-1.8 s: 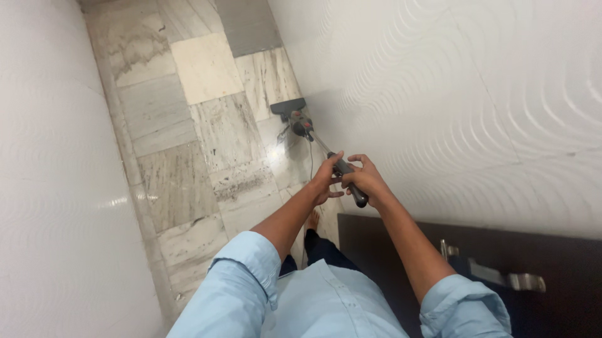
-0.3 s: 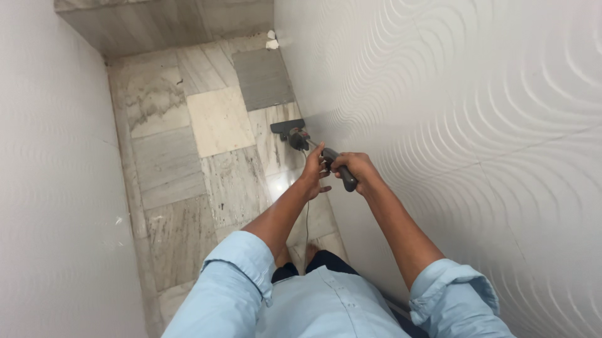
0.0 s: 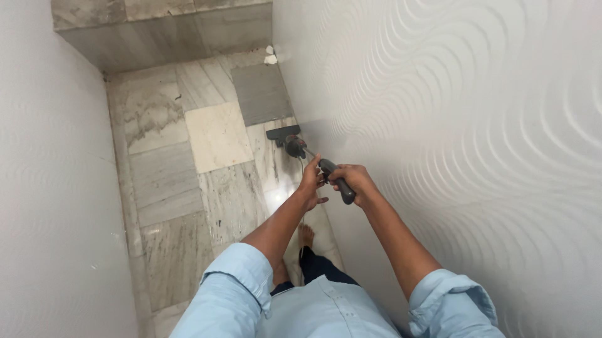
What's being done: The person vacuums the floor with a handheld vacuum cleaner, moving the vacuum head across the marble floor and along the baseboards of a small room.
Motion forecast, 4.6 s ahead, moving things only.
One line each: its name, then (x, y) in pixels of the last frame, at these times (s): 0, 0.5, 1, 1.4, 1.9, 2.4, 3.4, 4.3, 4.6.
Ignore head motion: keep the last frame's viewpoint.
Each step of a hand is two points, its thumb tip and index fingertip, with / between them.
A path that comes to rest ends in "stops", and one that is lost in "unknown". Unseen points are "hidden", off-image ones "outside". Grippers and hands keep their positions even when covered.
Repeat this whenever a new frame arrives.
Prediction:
dark gray corded stick vacuum cleaner: (295, 147) (296, 108) (287, 83) (271, 58) (257, 36) (249, 5) outside outside outside
left hand: (318, 155)/(318, 170) (318, 122)/(316, 140) (309, 94)/(308, 114) (292, 65)/(292, 88) (279, 45)/(282, 71) (279, 11)/(281, 36) outside outside outside
right hand: (332, 175)/(329, 172) (329, 144)/(325, 141) (322, 114)/(320, 111) (308, 87)/(308, 84) (303, 65)/(302, 61) (298, 27)/(295, 27) outside outside outside

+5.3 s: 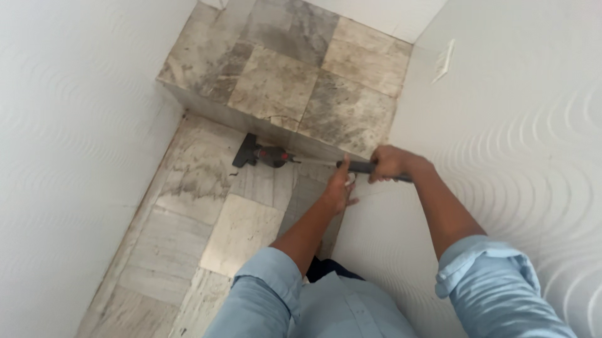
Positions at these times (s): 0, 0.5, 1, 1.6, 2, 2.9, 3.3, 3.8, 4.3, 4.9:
dark gray corded stick vacuum cleaner: (275, 157) (254, 139) (232, 121) (215, 101) (208, 102) (163, 150) (146, 170) (117, 172) (101, 188) (88, 198)
left hand: (347, 155)/(346, 167) (289, 109)/(299, 115) (298, 93)/(284, 105) (282, 78)/(267, 102) (257, 68)/(256, 82) (190, 87)/(197, 89) (172, 94)/(177, 98) (133, 107)/(144, 109) (130, 129)/(144, 135) (107, 147)/(121, 144)
right hand: (374, 181)/(379, 178) (286, 122)/(304, 120) (312, 100)/(307, 90) (307, 71)/(287, 70) (288, 57)/(267, 57) (211, 64)/(198, 80) (188, 69)/(174, 89) (142, 83)/(127, 89) (142, 108)/(120, 112) (106, 118)/(121, 108)

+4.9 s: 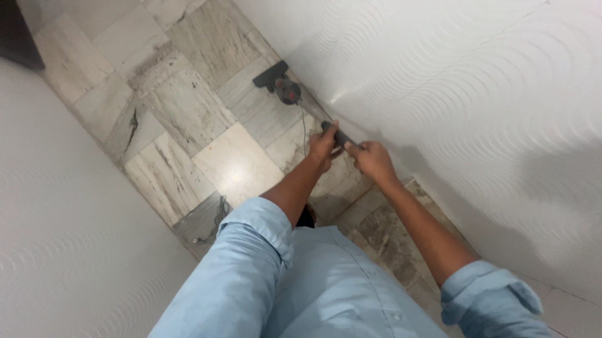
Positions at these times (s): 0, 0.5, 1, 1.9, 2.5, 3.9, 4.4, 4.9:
dark gray corded stick vacuum cleaner: (289, 92) (263, 56) (270, 35) (273, 12) outside outside outside outside
left hand: (336, 123)/(339, 132) (301, 84)/(312, 94) (302, 60)/(321, 73) (299, 32)/(313, 41) (256, 0)/(277, 6) (261, 26)/(275, 29) outside/(261, 1) outside
right hand: (347, 144)/(354, 160) (320, 89)/(315, 113) (320, 50)/(318, 75) (307, 26)/(300, 46) outside/(265, 9) (253, 12)/(263, 29) outside outside

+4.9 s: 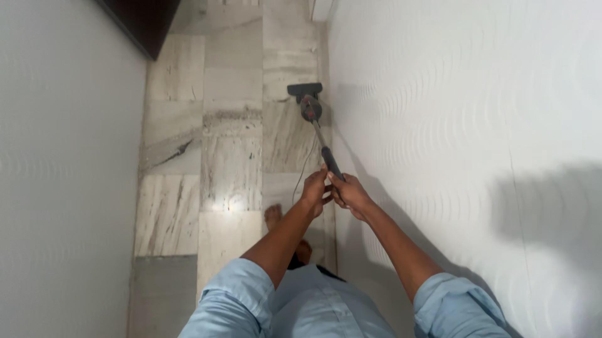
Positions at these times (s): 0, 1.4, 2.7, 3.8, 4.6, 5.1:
dark gray corded stick vacuum cleaner: (311, 109) outside outside outside outside outside
left hand: (324, 164)/(330, 171) (327, 47)/(317, 59) outside outside outside outside
right hand: (329, 171)/(333, 185) (325, 37)/(333, 54) outside outside outside outside

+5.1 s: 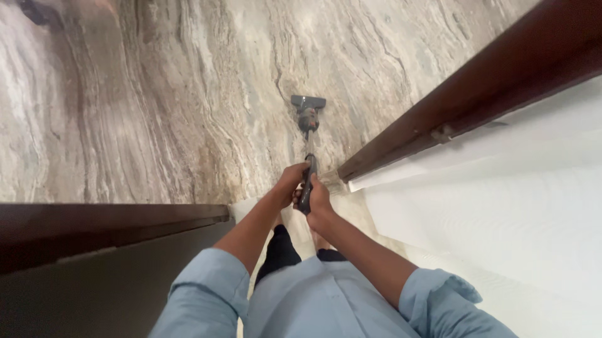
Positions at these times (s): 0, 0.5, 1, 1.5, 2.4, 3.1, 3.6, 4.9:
dark gray corded stick vacuum cleaner: (309, 120) (295, 88) (299, 56) (313, 12) outside outside outside outside
left hand: (307, 162)/(310, 177) (299, 134)/(301, 142) (304, 98)/(307, 113) (317, 57)/(318, 74) (328, 14)/(329, 32) outside outside outside
right hand: (315, 173)/(303, 183) (308, 146)/(296, 156) (315, 118)/(304, 128) (328, 71)/(317, 82) (339, 23)/(325, 37) outside outside outside

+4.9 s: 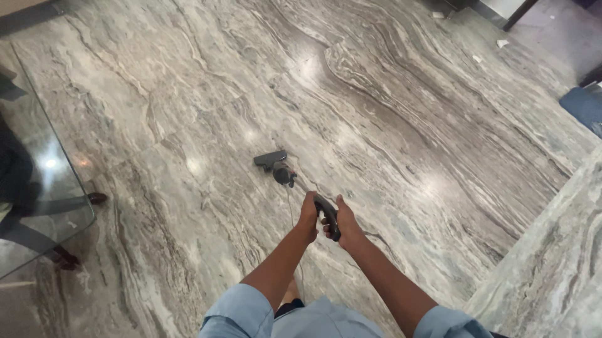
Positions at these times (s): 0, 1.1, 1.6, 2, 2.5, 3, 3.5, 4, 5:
dark gray corded stick vacuum cleaner: (283, 175) (282, 102) (262, 79) (247, 60) (234, 42) (230, 19) (226, 1) outside outside
left hand: (312, 192)/(322, 202) (308, 120)/(316, 130) (287, 98)/(294, 109) (276, 81)/(282, 93) (264, 65)/(270, 78) (263, 48)/(266, 60) (262, 30)/(266, 40) (248, 10)/(251, 20) outside
right hand: (341, 196)/(325, 214) (332, 120)/(322, 135) (307, 95)/(302, 111) (294, 83)/(292, 95) (278, 64)/(276, 76) (267, 40)/(267, 51) (264, 21)/(264, 31) outside/(248, 8) outside

